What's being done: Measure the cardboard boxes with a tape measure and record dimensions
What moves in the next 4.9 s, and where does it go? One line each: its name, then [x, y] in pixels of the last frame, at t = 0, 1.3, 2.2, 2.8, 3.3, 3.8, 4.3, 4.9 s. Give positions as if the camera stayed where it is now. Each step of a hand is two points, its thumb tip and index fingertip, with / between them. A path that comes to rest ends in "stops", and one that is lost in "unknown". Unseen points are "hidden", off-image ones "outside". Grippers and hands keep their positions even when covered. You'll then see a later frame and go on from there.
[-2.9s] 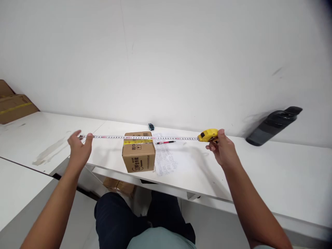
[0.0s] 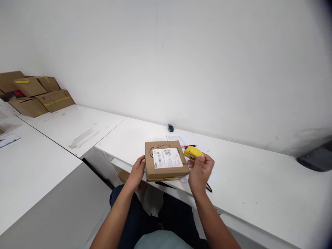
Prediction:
yellow tape measure: [193, 153] [224, 157] [201, 158] [168, 129] [170, 134] [171, 156] [170, 132] [173, 132]
left hand: [147, 157]/[148, 155] [134, 149]/[130, 156] [142, 148]/[139, 152] [161, 179]/[158, 176] [172, 166]/[165, 150] [164, 167]/[169, 165] [169, 170]/[169, 162] [165, 168]/[166, 164]
right hand: [201, 156]/[202, 155] [227, 154]/[227, 154] [204, 155]/[207, 155] [169, 124]/[167, 124] [168, 131]/[167, 130] [170, 149]/[168, 149] [168, 128]/[166, 127] [174, 130]/[173, 126]

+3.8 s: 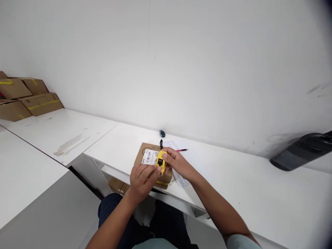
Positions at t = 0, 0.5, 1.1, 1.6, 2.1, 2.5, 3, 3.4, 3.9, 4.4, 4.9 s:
yellow tape measure: [161, 162] [161, 139] [163, 139] [189, 218] [157, 200] [128, 184] [178, 173] [153, 151] [159, 159] [162, 194] [167, 166]
small cardboard box with yellow tape: [153, 165] [153, 165] [153, 165] [153, 165] [132, 162] [123, 161] [123, 161] [129, 158] [131, 154] stops
left hand: [155, 174]/[160, 171] [160, 176]/[160, 168] [156, 175]/[157, 171] [169, 193]/[165, 165] [110, 167]/[119, 158] [92, 182]/[109, 185] [82, 162]/[80, 173] [119, 149]/[118, 148] [105, 147]/[104, 154] [153, 184]/[166, 194] [175, 170]/[169, 161]
right hand: [161, 155]/[159, 155] [160, 135]/[157, 134] [164, 137]/[164, 133] [193, 204]/[183, 206] unknown

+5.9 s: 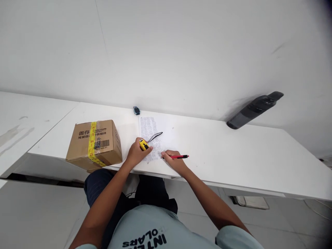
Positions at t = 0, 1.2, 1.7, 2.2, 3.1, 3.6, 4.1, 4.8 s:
red and black pen: [176, 157] [177, 157] [178, 157] [179, 156] [177, 153] [133, 119] [154, 130] [163, 170]
handwritten paper sheet: [155, 138] [155, 138] [155, 138] [155, 138] [155, 138] [155, 138] [151, 144] [146, 163]

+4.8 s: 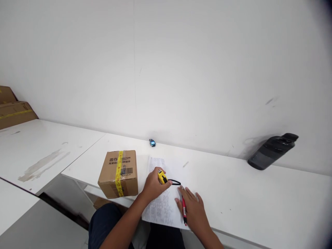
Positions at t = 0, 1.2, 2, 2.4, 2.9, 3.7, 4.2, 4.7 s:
yellow tape measure: [162, 178] [150, 207] [176, 164] [147, 170] [124, 218] [141, 181] [160, 188] [126, 216]
small cardboard box with yellow tape: [119, 174] [119, 174] [119, 174] [119, 174] [119, 174] [125, 176] [111, 172] [118, 171]
red and black pen: [184, 210] [190, 180] stops
handwritten paper sheet: [166, 196] [173, 200] stops
left hand: [170, 180]/[164, 173] [142, 189]/[149, 183] [90, 172]/[85, 187] [108, 172]/[105, 183] [127, 146]/[119, 150] [134, 156]/[128, 161] [95, 165]/[101, 156] [97, 216]/[110, 223]
right hand: [178, 197]/[178, 188] [145, 212]/[143, 190] [175, 166]/[176, 156] [146, 173]/[146, 162] [116, 229]/[106, 228] [135, 188]/[141, 169] [153, 191]/[163, 180] [123, 235]/[120, 209]

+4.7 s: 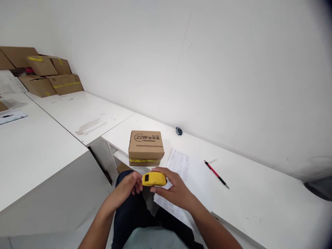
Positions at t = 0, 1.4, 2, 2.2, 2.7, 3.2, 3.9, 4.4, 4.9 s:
yellow tape measure: [154, 179] [179, 151] [177, 193] [182, 169] [176, 148] stops
red and black pen: [216, 174] [216, 174] [216, 174] [216, 174] [204, 151] [208, 155] stops
left hand: [132, 171]/[138, 180] [128, 136]/[124, 141] [174, 179]/[179, 191] [188, 168]/[181, 161] [179, 151]/[176, 144] [179, 151]/[175, 142] [180, 152]/[178, 145] [179, 150]/[175, 143] [179, 150]/[173, 143]
right hand: [152, 191]/[151, 173] [178, 159]/[177, 150] [180, 200]/[177, 188] [212, 176]/[209, 167] [201, 151]/[203, 152] [198, 147]/[196, 152] [197, 149]/[198, 156] [199, 149]/[200, 156] [200, 149]/[201, 156]

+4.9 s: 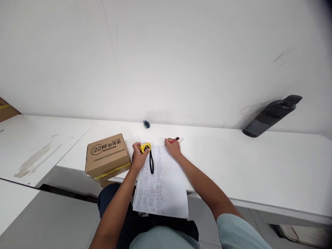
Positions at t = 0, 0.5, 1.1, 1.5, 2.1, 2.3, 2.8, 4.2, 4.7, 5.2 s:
yellow tape measure: [145, 147] [145, 148] [165, 167] [122, 169] [149, 143] [133, 148] [144, 151] [113, 168] [114, 169] [114, 174]
red and black pen: [173, 140] [172, 140] [162, 151] [156, 153] [147, 156] stops
left hand: [148, 149]/[140, 144] [147, 149]/[141, 143] [165, 172]/[163, 165] [116, 170]/[114, 164] [25, 191]/[27, 198] [72, 174]/[73, 183] [66, 160]/[66, 170] [105, 142]/[102, 147] stops
right hand: [165, 139]/[168, 146] [167, 140]/[171, 145] [162, 146]/[161, 144] [129, 178]/[121, 166] [151, 139]/[151, 138] [133, 147]/[134, 144] [142, 154]/[147, 150] [105, 171]/[108, 159] [107, 173]/[110, 162] [109, 177]/[113, 166]

